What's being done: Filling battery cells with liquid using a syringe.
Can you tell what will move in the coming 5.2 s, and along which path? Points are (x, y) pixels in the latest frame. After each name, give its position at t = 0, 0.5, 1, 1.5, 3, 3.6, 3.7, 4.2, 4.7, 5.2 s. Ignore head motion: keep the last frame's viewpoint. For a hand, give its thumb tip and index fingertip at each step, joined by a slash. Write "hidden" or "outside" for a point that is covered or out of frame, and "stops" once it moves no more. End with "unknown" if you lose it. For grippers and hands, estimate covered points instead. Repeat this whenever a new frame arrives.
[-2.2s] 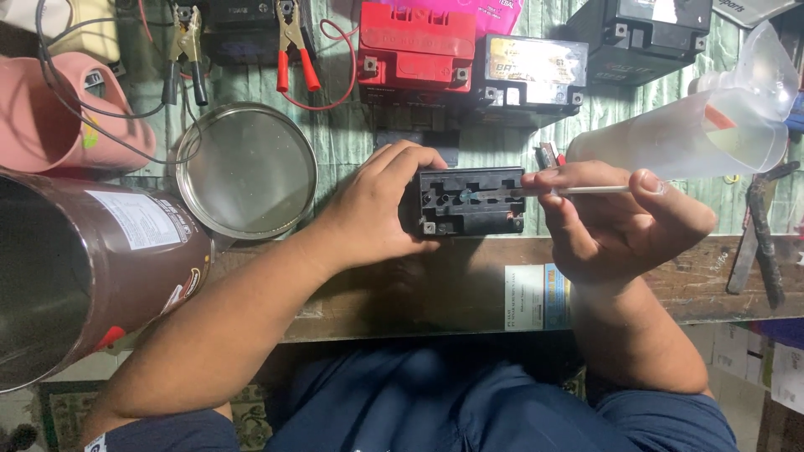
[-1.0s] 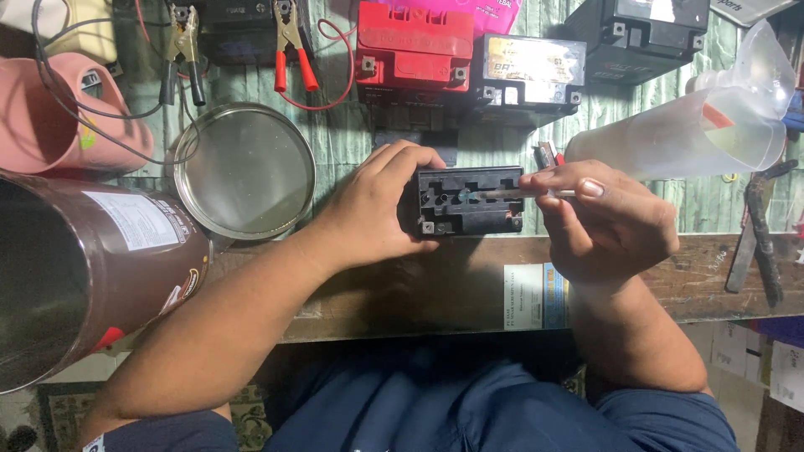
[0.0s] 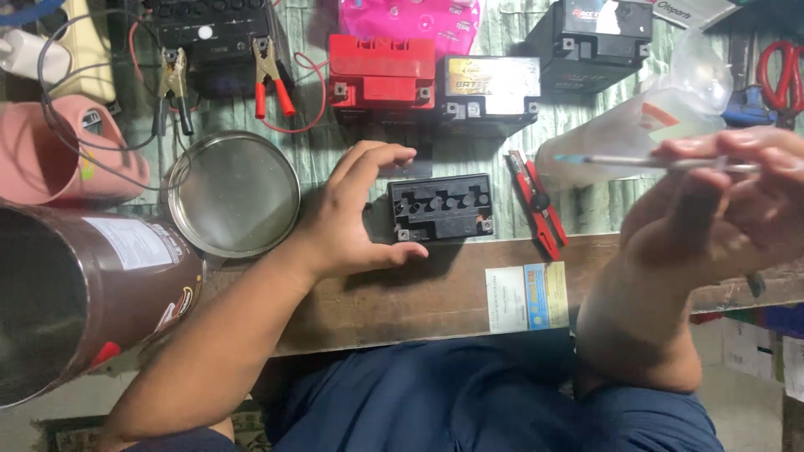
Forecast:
thin syringe with white plunger: (660, 162) outside (774, 100) (737, 87) (735, 99) (737, 99) (738, 100) (738, 102) (733, 106) (735, 107)
left hand: (428, 256)/(412, 157) (578, 266)/(583, 226) (757, 113)/(773, 93) (734, 106)/(730, 96) (740, 114)/(741, 104) (738, 113)/(727, 101) (735, 112)/(725, 102) (727, 115)/(720, 104) (715, 124)/(711, 108) (709, 127)/(708, 108)
right hand: (708, 174)/(761, 163) outside (770, 98)/(792, 93) (732, 95)/(754, 88) (729, 109)/(753, 102) (738, 102)/(770, 103) (737, 102)/(772, 105) (752, 102)/(785, 110) (757, 103)/(795, 114) (778, 106)/outside

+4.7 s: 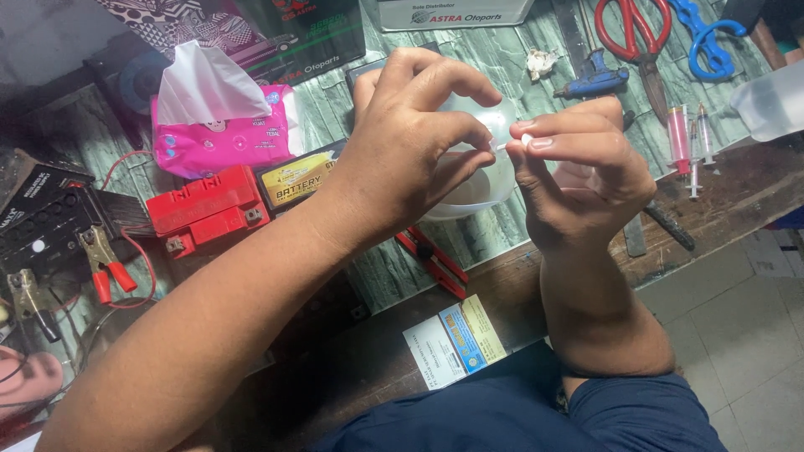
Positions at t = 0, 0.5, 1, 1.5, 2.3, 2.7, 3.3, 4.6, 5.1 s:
thin syringe with white plunger: (494, 149) (495, 150) (497, 153) (501, 154) (498, 156) (499, 156) (500, 150) hidden (411, 259)
left hand: (499, 160)/(482, 152) (498, 163)/(482, 152) (497, 164)/(481, 157) (498, 163)/(485, 158) (497, 167)/(482, 161) (498, 167)/(483, 163) (497, 162)/(485, 156) (304, 378)/(208, 282) (321, 355)/(274, 272)
right hand: (505, 146)/(533, 150) (518, 147)/(544, 151) (529, 151)/(558, 159) (543, 151)/(578, 165) (564, 152)/(607, 167) (572, 156)/(614, 171) (494, 160)/(556, 105) unknown

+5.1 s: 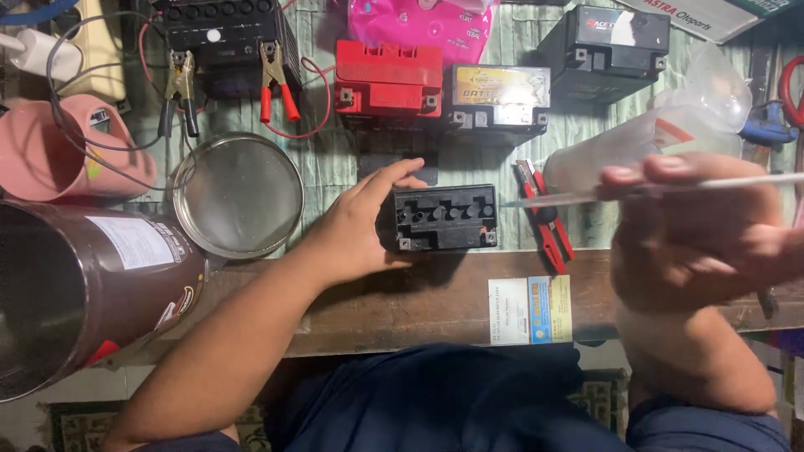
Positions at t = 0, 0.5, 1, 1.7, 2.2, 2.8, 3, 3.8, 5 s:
thin syringe with white plunger: (641, 192) (540, 191) (546, 192) (548, 189) (542, 190) (536, 194) (536, 194) (533, 198) (526, 199)
left hand: (423, 264)/(420, 167) (418, 257)/(422, 184) stops
right hand: (659, 208)/(784, 214) (545, 185)/(707, 173) (544, 186)/(705, 182) (540, 183)/(698, 181) (539, 182)/(693, 179) (532, 184)/(677, 180) (533, 185)/(684, 177) (534, 189)/(678, 182) (530, 193)/(645, 184)

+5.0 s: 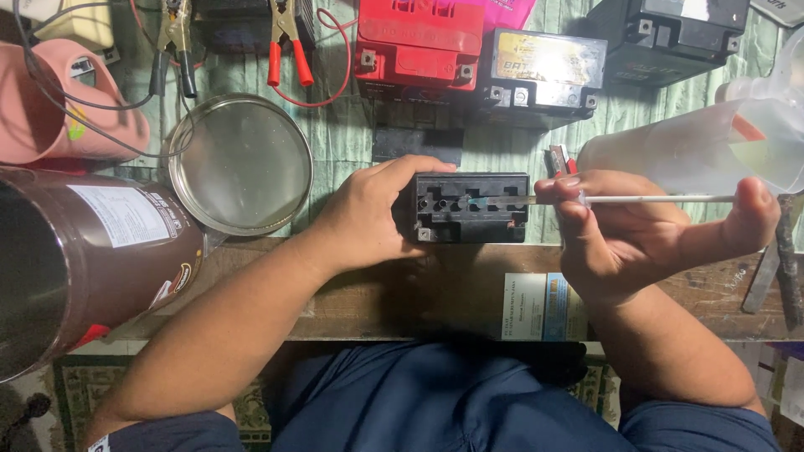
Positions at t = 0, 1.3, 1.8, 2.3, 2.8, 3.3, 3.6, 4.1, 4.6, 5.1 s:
thin syringe with white plunger: (572, 200) (559, 209) (562, 208) (581, 201) (577, 201) (574, 205) (574, 205) (618, 207) (623, 201) (613, 204)
right hand: (572, 190)/(737, 199) (566, 217)/(678, 233) (566, 213)/(682, 219) (581, 202)/(704, 208) (581, 192)/(711, 202) (580, 206)/(703, 211) (581, 198)/(710, 209) (623, 202)/(785, 235) (627, 195)/(771, 216) (616, 203)/(775, 224)

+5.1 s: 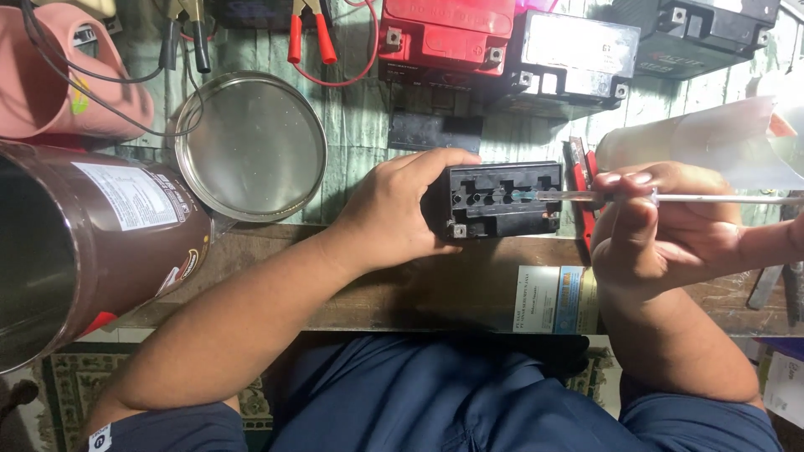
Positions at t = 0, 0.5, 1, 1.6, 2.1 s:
right hand: (643, 196)/outside (642, 189)/(803, 207) (640, 191)/outside (646, 194)/outside (637, 190)/(796, 193)

